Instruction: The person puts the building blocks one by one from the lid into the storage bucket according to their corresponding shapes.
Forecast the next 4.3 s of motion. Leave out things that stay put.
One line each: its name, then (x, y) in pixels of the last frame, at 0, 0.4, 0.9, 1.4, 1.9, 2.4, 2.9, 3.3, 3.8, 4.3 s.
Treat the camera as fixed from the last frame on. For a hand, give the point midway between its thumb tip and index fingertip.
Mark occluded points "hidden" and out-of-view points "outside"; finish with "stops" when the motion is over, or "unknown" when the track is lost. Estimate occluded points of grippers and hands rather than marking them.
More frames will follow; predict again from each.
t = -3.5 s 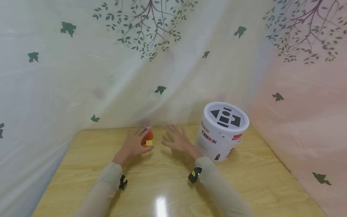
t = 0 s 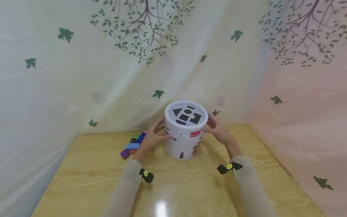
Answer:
yellow cube block: (147, 148) (147, 148) (147, 148) (147, 148) (147, 148) (147, 148) (148, 148) (147, 145) (147, 130) (156, 113)
left hand: (170, 125) (169, 126) (163, 130) (154, 141) (149, 145) (148, 147) (149, 148) (149, 145) (149, 132) (156, 114)

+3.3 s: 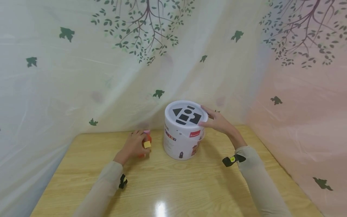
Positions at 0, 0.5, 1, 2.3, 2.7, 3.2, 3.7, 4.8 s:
yellow cube block: (147, 145) (147, 130) (156, 113) (183, 113) (184, 115) (184, 115) (184, 116) hidden
left hand: (149, 145) (149, 131) (156, 114) (184, 112) (185, 114) stops

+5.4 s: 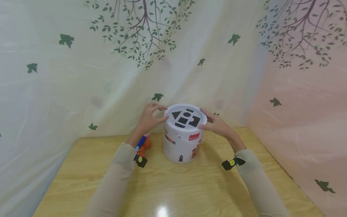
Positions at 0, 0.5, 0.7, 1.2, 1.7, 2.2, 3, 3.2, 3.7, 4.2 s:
orange cube block: (141, 153) (141, 153) (141, 153) (141, 153) (141, 153) (140, 157) (139, 157) (140, 157) (140, 157) (145, 135)
left hand: (168, 113) (155, 122) (151, 128) (148, 141) (143, 152) (142, 156) (140, 157) (140, 157) (141, 157) (145, 136)

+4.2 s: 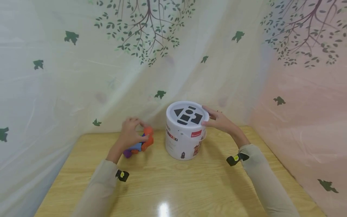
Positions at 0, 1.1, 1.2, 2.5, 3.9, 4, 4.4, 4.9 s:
orange cube block: (148, 131) (183, 114) (184, 114) (186, 118) hidden hidden hidden hidden
left hand: (148, 133) (182, 113) (183, 113) (185, 116) (170, 113) (168, 114) (157, 122) (152, 132)

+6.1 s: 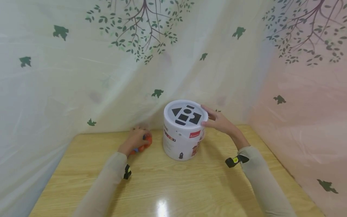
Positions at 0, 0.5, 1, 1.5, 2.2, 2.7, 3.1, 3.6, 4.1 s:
orange triangular block: (149, 140) (150, 143) (151, 145) (151, 145) (150, 134) (152, 114) (163, 106) (174, 106) (175, 106)
left hand: (151, 140) (152, 143) (154, 146) (154, 147) (154, 134) (154, 113) (165, 104) (175, 104) (176, 106)

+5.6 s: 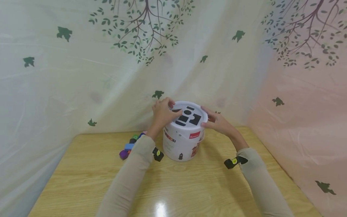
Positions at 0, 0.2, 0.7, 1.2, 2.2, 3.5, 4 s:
left hand: (178, 108) (178, 107) (170, 107) (152, 112) (148, 130) (152, 136) (152, 139)

